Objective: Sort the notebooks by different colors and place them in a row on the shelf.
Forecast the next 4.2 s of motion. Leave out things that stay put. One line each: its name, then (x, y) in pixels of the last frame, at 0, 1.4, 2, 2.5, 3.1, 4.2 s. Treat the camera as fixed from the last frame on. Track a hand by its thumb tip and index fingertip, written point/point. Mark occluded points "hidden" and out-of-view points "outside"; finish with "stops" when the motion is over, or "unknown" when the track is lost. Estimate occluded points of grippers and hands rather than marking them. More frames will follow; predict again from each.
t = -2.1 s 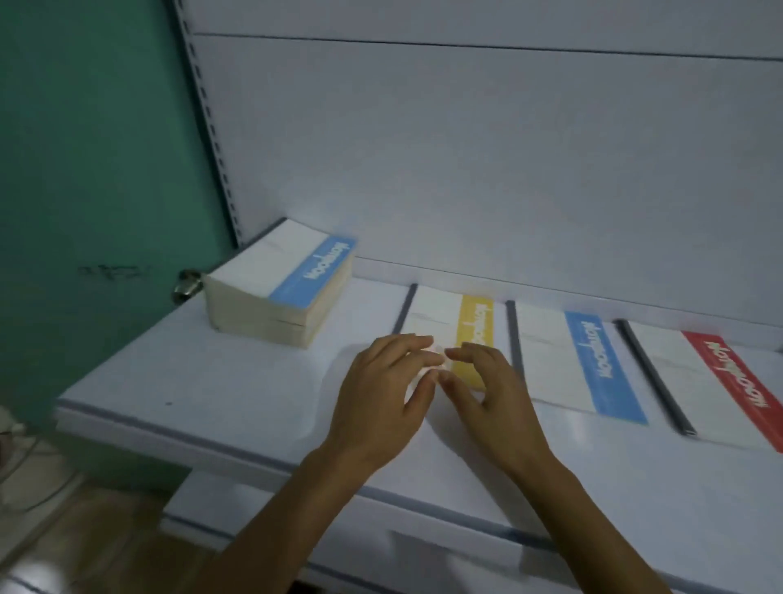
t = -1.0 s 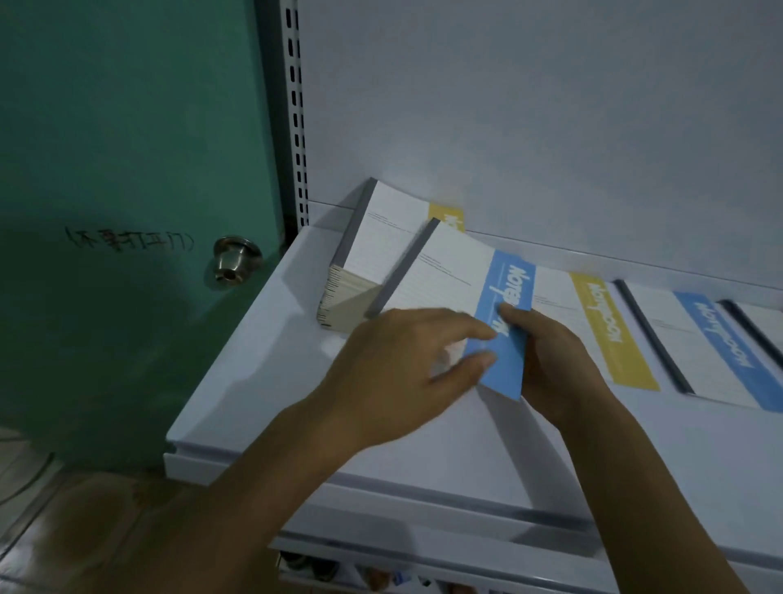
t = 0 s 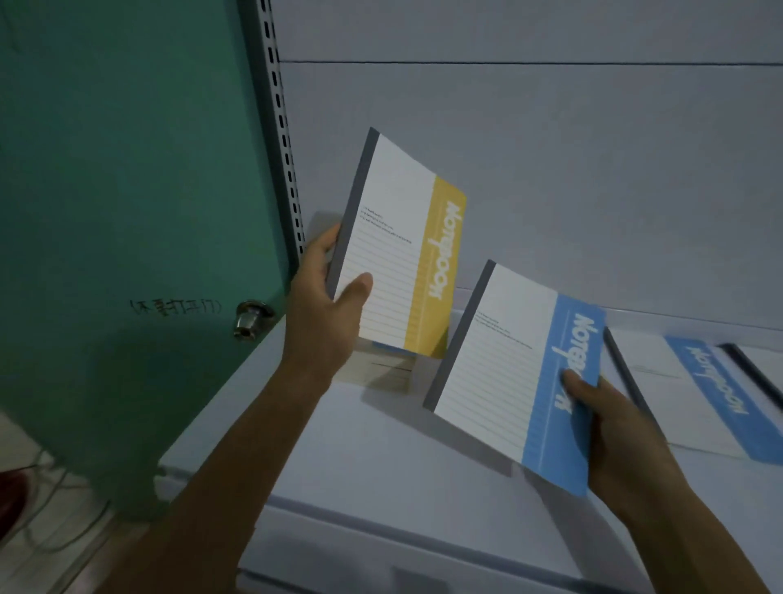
blue-striped notebook: (519, 371) (686, 390) (681, 389) (703, 396) stops
yellow-striped notebook: (399, 249) (544, 373) (534, 365) (523, 359) stops
blue-striped notebook: hidden (363, 299) (363, 299) (363, 299) (404, 314) (450, 333)
left hand: (366, 275)/(351, 228) (589, 392)/(565, 379) (589, 396)/(560, 369) (591, 371)/(581, 356) (425, 359)/(416, 336) (310, 296)/(306, 317)
right hand: (559, 377)/(547, 362) (667, 397)/(669, 383) (668, 395)/(670, 382) (660, 357)/(655, 347) (436, 335)/(434, 350) (475, 354)/(480, 347)

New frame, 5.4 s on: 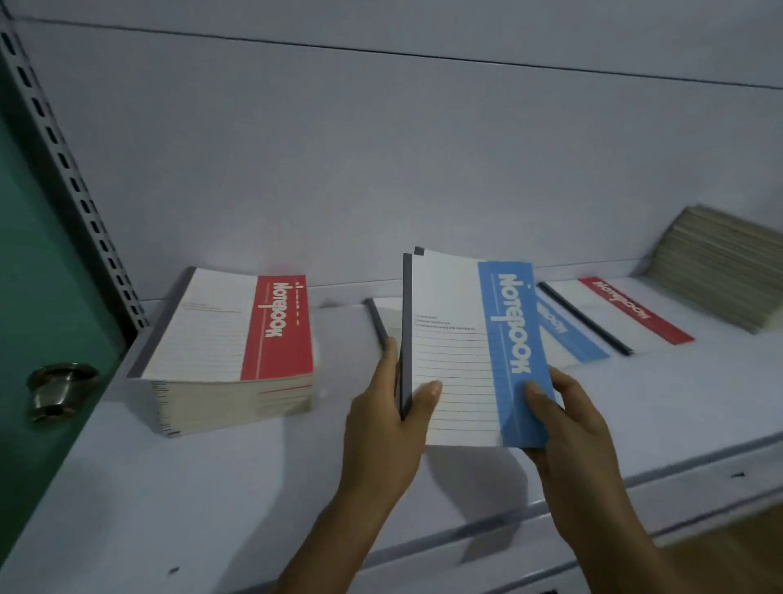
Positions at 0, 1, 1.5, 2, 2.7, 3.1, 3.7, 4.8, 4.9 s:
blue-striped notebook: (475, 350) (533, 324) stops
red-striped notebook: (230, 325) (230, 325) (230, 325) (230, 325) (230, 325) (249, 335) (312, 354) (732, 456) outside
red-striped notebook: hidden hidden hidden hidden hidden (284, 279) (231, 310) (621, 341) (682, 366)
left hand: (437, 383)/(407, 327) (574, 355)/(531, 312) (562, 360)/(521, 337) (556, 359)/(523, 341) (435, 371)/(417, 348) (280, 428)/(284, 383) (205, 343)/(203, 340) (664, 476)/(671, 476) (747, 520)/(764, 528)
right hand: (530, 376)/(532, 364) (568, 353)/(569, 316) (574, 360)/(577, 320) (580, 353)/(579, 338) (460, 383)/(449, 365) (351, 355)/(349, 350) (343, 362)/(341, 355) outside outside

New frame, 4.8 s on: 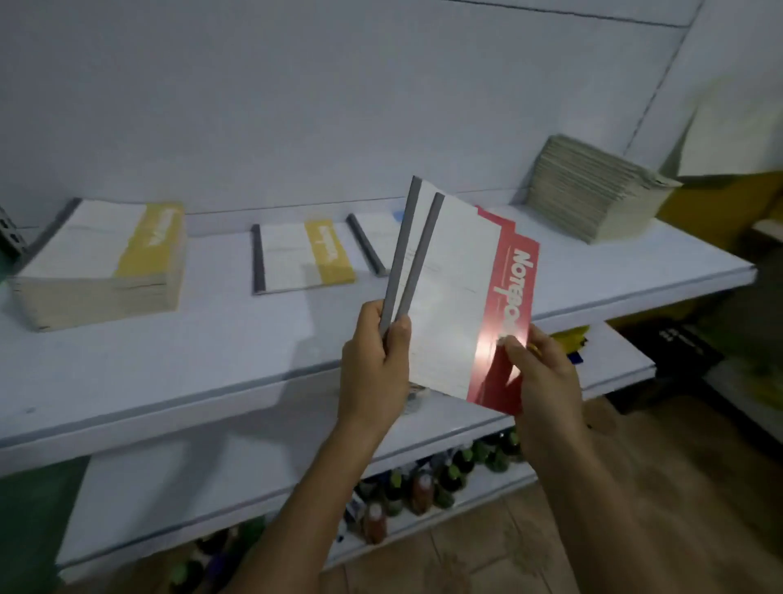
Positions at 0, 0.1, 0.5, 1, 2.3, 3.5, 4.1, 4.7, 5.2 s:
red-striped notebook: (469, 304) (516, 326) (587, 321) (527, 227) (478, 234) (486, 230) stops
red-striped notebook: (418, 233) (465, 250) (534, 254) (480, 199) hidden hidden hidden hidden hidden
yellow-striped notebook: (108, 239) (108, 239) (108, 239) (108, 239) (108, 239) (108, 239) (108, 239) (167, 270) (151, 299)
yellow-striped notebook: hidden hidden hidden hidden hidden hidden hidden (87, 202) (89, 241)
left hand: (405, 315)/(411, 315) (461, 341)/(473, 346) (549, 333)/(545, 327) (513, 240)/(490, 238) (499, 254)/(474, 248) (267, 399)/(218, 358) (157, 289)/(129, 253) (68, 222)/(65, 211) (51, 258)/(50, 253)
right hand: (507, 334)/(508, 319) (561, 361)/(562, 346) (637, 357)/(637, 348) (568, 220)/(572, 211) (519, 249)/(512, 237) (320, 364)/(309, 333) (185, 246)/(192, 246) (189, 252)/(187, 247) (199, 284)/(188, 284)

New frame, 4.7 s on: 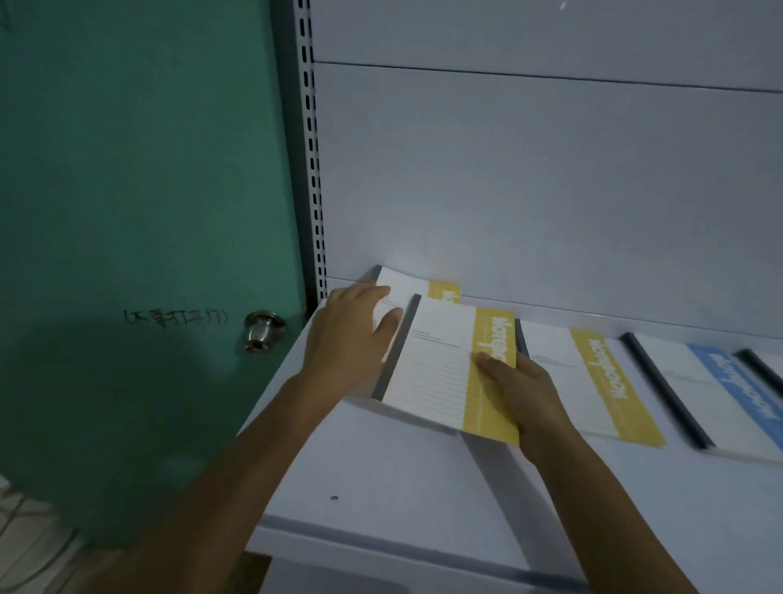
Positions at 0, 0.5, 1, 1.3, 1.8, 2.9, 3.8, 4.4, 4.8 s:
yellow-striped notebook: (449, 365) (467, 421) (585, 527) outside outside (579, 374) (581, 372) (578, 381) (578, 381)
yellow-striped notebook: (414, 288) (396, 319) (536, 377) outside hidden hidden hidden hidden hidden
left hand: (397, 306)/(390, 289) (365, 329)/(359, 319) (462, 425)/(461, 428) outside outside (600, 435)/(544, 362) (592, 427)/(546, 369) (575, 483)/(554, 437) (437, 434)/(439, 397)
right hand: (480, 355)/(479, 350) (518, 421)/(507, 418) (659, 577)/(641, 554) outside outside (588, 418)/(617, 386) (596, 426)/(600, 393) (630, 466)/(621, 426) (495, 495)/(478, 469)

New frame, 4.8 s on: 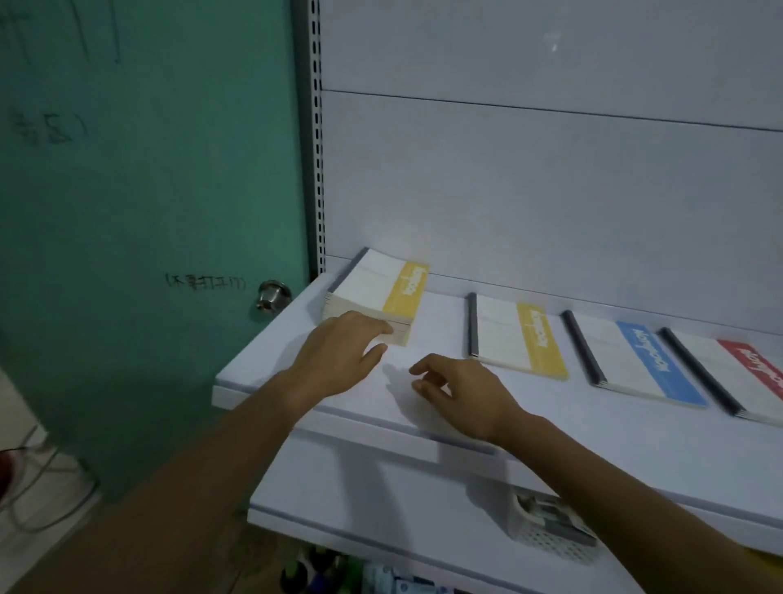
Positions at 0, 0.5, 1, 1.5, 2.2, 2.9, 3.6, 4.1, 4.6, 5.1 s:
yellow-striped notebook: (380, 283) (390, 301) (414, 317) (428, 317) (498, 418) outside (567, 410) (523, 338) (516, 323) (517, 325)
yellow-striped notebook: hidden (336, 249) (349, 269) (339, 252) (443, 343) (569, 556) (516, 336) (485, 296) hidden hidden
left hand: (384, 343)/(390, 322) (356, 329)/(373, 314) (353, 286)/(348, 274) (325, 281)/(330, 257) (435, 398)/(441, 395) outside (517, 399)/(520, 364) (511, 333)/(474, 303) (530, 354)/(481, 306) (532, 365)/(484, 315)
right hand: (415, 376)/(409, 366) (408, 299)/(422, 306) (424, 319)/(424, 321) (443, 321)/(440, 322) (542, 448)/(539, 441) outside (611, 430)/(610, 399) (550, 340)/(550, 321) (522, 338)/(543, 316) (527, 341)/(545, 320)

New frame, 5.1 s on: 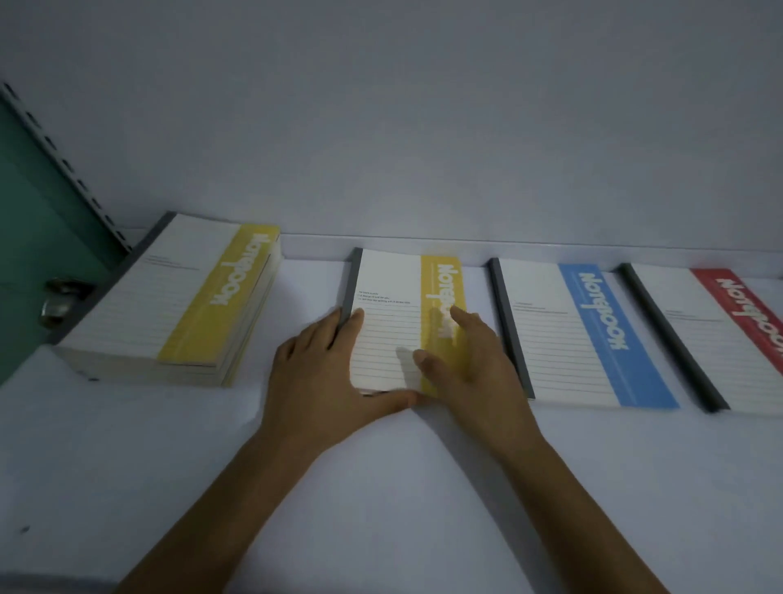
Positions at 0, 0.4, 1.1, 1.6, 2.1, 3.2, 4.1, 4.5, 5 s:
yellow-striped notebook: (405, 321) (406, 327) (408, 332) (365, 341) (365, 341) (365, 341) hidden hidden hidden
yellow-striped notebook: (174, 290) (174, 290) (174, 290) (174, 290) (156, 363) (246, 380) (450, 308) (411, 473) (411, 473)
red-striped notebook: hidden hidden hidden hidden (16, 273) (69, 253) (351, 365) (325, 452) outside
left hand: (421, 400)/(360, 304) (359, 385)/(333, 341) (355, 387)/(337, 348) (227, 395)/(239, 349) (67, 500)/(111, 425) outside (268, 397)/(266, 369) (222, 489)/(212, 474) outside
right hand: (418, 350)/(449, 302) (470, 394)/(454, 377) (456, 400)/(452, 380) (278, 391)/(292, 363) (180, 397)/(214, 376) (313, 408)/(315, 397) (400, 356)/(432, 337) (474, 447)/(446, 438) outside

